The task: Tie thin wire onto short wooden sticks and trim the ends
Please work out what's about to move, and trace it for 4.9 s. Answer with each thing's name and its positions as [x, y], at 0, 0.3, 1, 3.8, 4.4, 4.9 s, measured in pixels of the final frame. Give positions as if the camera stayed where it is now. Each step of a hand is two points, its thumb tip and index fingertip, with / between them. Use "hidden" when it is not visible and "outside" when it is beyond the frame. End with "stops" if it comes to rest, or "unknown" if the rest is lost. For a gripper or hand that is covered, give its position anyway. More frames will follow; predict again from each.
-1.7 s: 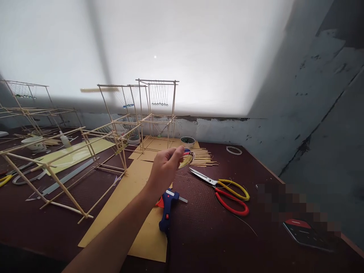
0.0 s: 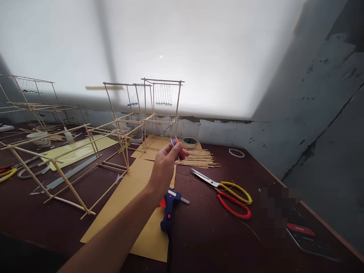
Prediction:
wire spool with red and blue band: [178, 149] [182, 154] [197, 158] [204, 190] [197, 179] [194, 180]
left hand: [182, 142]/[184, 151] [174, 140]/[175, 150] [182, 144]/[188, 155] [212, 199]/[203, 198] [205, 187]/[198, 193] [204, 196]/[197, 201]

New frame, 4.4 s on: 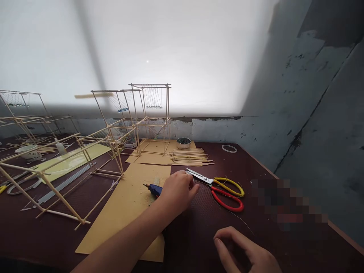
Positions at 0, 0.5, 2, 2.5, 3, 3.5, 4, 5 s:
wire spool with red and blue band: [184, 177] [188, 184] stops
scissors with red and yellow handles: [219, 187] [219, 187] hidden [247, 136] [236, 181] [243, 195] [246, 212] [222, 213]
left hand: [198, 185]/[192, 191] [197, 193]/[191, 199] [198, 197]/[192, 202] [198, 196]/[192, 202] [199, 196]/[190, 204] [193, 173]/[189, 183] [194, 182]/[185, 192] [190, 197]/[183, 205]

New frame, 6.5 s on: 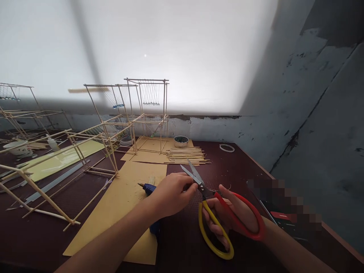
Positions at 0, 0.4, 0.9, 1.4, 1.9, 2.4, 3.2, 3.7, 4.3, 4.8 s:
left hand: [198, 185]/[189, 197] [197, 168]/[193, 173] [201, 171]/[199, 176] [198, 168]/[190, 177] [196, 173]/[191, 180] [192, 176]/[189, 182] stops
right hand: [216, 182]/[210, 219] [219, 182]/[210, 216] [220, 179]/[210, 216] [218, 180]/[208, 216] [218, 179]/[208, 214] [211, 183]/[209, 213] [212, 183]/[205, 213] stops

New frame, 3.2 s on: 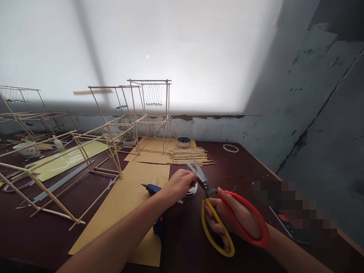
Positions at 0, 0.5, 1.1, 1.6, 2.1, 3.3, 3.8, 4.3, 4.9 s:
left hand: [195, 179]/[193, 186] [195, 178]/[193, 185] [195, 178]/[192, 184] [195, 177]/[192, 184] [194, 178]/[191, 184] [195, 176]/[190, 181] stops
right hand: [217, 184]/[210, 215] [218, 184]/[208, 216] [218, 183]/[207, 215] [220, 184]/[208, 215] [222, 182]/[208, 214] [224, 182]/[211, 213] [226, 180]/[211, 212] stops

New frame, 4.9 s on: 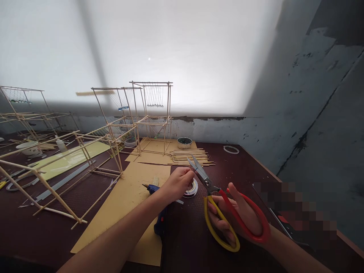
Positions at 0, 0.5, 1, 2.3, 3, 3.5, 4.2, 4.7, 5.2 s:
wire spool with red and blue band: [188, 187] [188, 187] [188, 187] [188, 187] [188, 187] [188, 187] [190, 186] [188, 185] [188, 163]
scissors with red and yellow handles: [221, 199] [218, 200] [217, 200] [229, 170] [237, 173] stops
left hand: [195, 175]/[189, 180] [195, 175]/[189, 180] [195, 175]/[189, 180] [196, 170]/[189, 179] [190, 167]/[188, 176] [193, 177]/[203, 153] [194, 186]/[193, 179] [186, 181]/[187, 181] [196, 168]/[196, 174]
right hand: [228, 181]/[215, 213] [227, 183]/[212, 213] [228, 183]/[211, 214] [226, 162]/[230, 163] [219, 157]/[218, 160] [218, 166]/[217, 169] [215, 168]/[214, 171] [213, 170]/[212, 171] [212, 166]/[211, 167]

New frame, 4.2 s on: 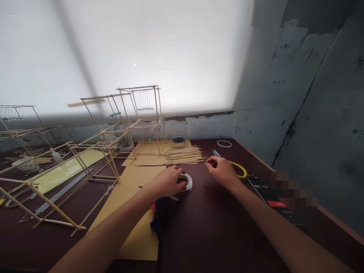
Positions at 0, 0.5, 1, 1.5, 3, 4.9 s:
wire spool with red and blue band: [183, 183] [182, 182] [176, 161] [180, 172] [183, 161] [35, 190]
left hand: [187, 182]/[187, 175] [180, 179]/[182, 178] [185, 164]/[187, 170] [191, 176]/[196, 177] [181, 164]/[184, 160] unknown
right hand: [207, 163]/[207, 166] [204, 165]/[204, 167] [202, 161]/[202, 162] [196, 163]/[193, 166] [194, 163]/[207, 174] [194, 164]/[195, 172]

